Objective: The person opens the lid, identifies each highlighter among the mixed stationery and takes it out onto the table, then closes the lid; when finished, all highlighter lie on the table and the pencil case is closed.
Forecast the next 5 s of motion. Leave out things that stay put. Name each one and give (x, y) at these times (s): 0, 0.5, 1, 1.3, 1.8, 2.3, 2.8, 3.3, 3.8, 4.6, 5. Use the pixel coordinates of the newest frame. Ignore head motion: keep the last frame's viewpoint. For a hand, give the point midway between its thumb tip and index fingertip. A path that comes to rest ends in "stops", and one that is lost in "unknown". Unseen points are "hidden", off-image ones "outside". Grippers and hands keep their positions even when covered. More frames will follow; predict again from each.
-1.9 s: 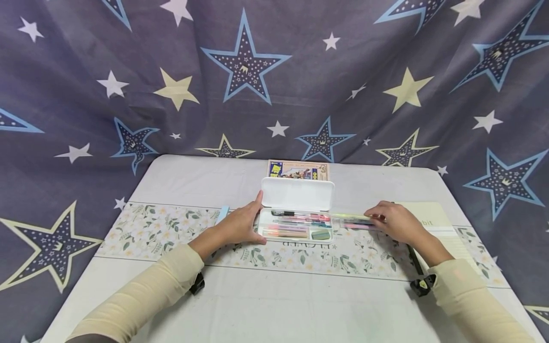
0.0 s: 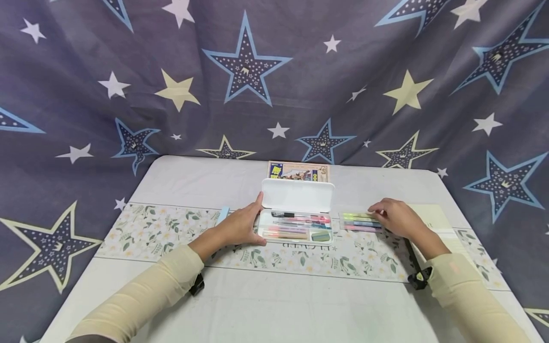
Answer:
orange highlighter: (285, 232) (285, 232) (285, 232) (285, 232) (285, 232) (285, 232) (284, 233) (285, 233) (302, 229) (342, 224) (354, 226)
right hand: (364, 213) (349, 215) (330, 219) (318, 223) (299, 230) (295, 235) (294, 235) (297, 234) (313, 231) (350, 226) (363, 229)

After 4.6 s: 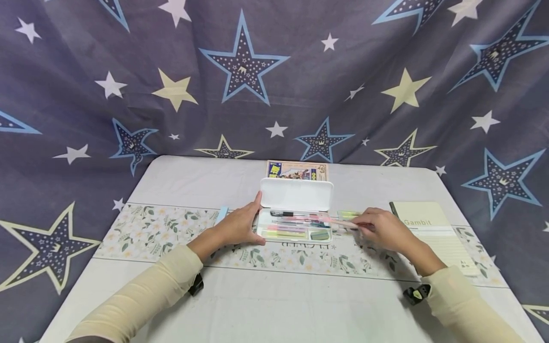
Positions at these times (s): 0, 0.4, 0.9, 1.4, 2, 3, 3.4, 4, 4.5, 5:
orange highlighter: (341, 223) (353, 225) (360, 231) stops
right hand: (348, 225) (362, 228) (368, 233) (370, 232) (363, 229) (320, 225) (298, 230) (290, 233) stops

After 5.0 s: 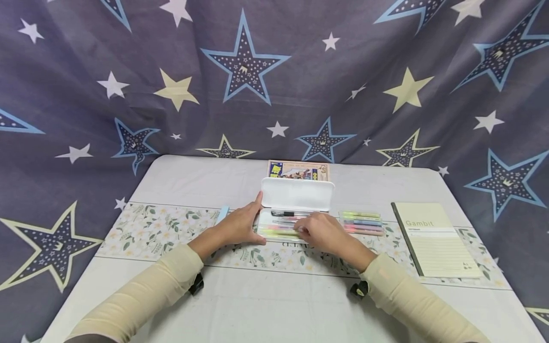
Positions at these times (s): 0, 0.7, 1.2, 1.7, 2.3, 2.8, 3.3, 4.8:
pale yellow highlighter: (284, 232) (284, 230) (294, 230) (325, 227) (355, 231) (362, 235) (362, 236) hidden
right hand: (292, 231) (292, 230) (304, 228) (335, 228) (364, 232) (374, 237) (374, 236) (327, 225)

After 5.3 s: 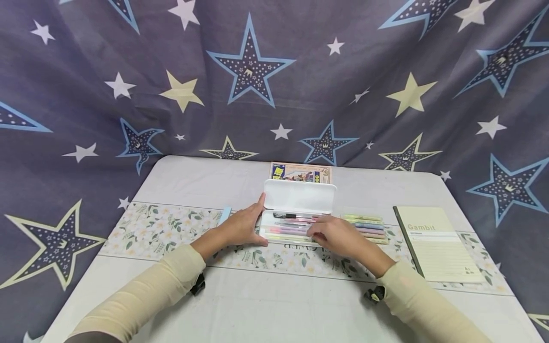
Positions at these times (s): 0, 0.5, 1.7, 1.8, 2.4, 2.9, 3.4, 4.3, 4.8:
yellow highlighter: (286, 237) (286, 237) (285, 237) (285, 238) (285, 237) (291, 237) (306, 239) (348, 241) (361, 244)
right hand: (304, 236) (295, 236) (298, 240) (295, 240) (300, 239) (303, 238) (316, 242) (359, 242) (372, 245)

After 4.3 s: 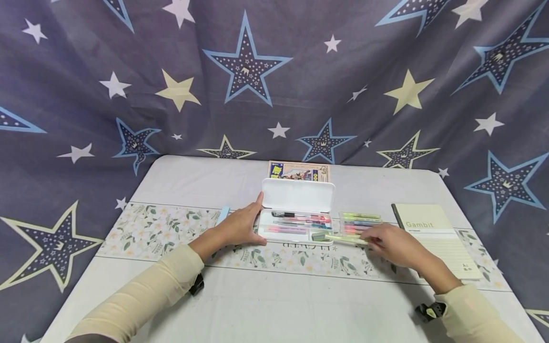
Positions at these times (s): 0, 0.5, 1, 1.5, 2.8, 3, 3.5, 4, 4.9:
yellow highlighter: (347, 239) (359, 242) (363, 242) (363, 241) hidden hidden hidden (366, 242) (366, 242)
right hand: (358, 240) (370, 243) (375, 244) (376, 242) (329, 229) (319, 229) (299, 230) (295, 233) (293, 234)

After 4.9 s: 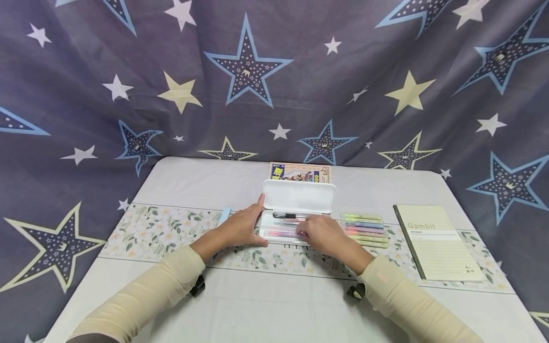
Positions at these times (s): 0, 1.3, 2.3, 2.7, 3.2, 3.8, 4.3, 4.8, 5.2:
pink-purple highlighter: (285, 233) (299, 228) (356, 218) (360, 216) stops
right hand: (294, 235) (310, 229) (366, 220) (369, 217) (368, 214) (368, 212) (368, 213) (361, 206) (344, 194)

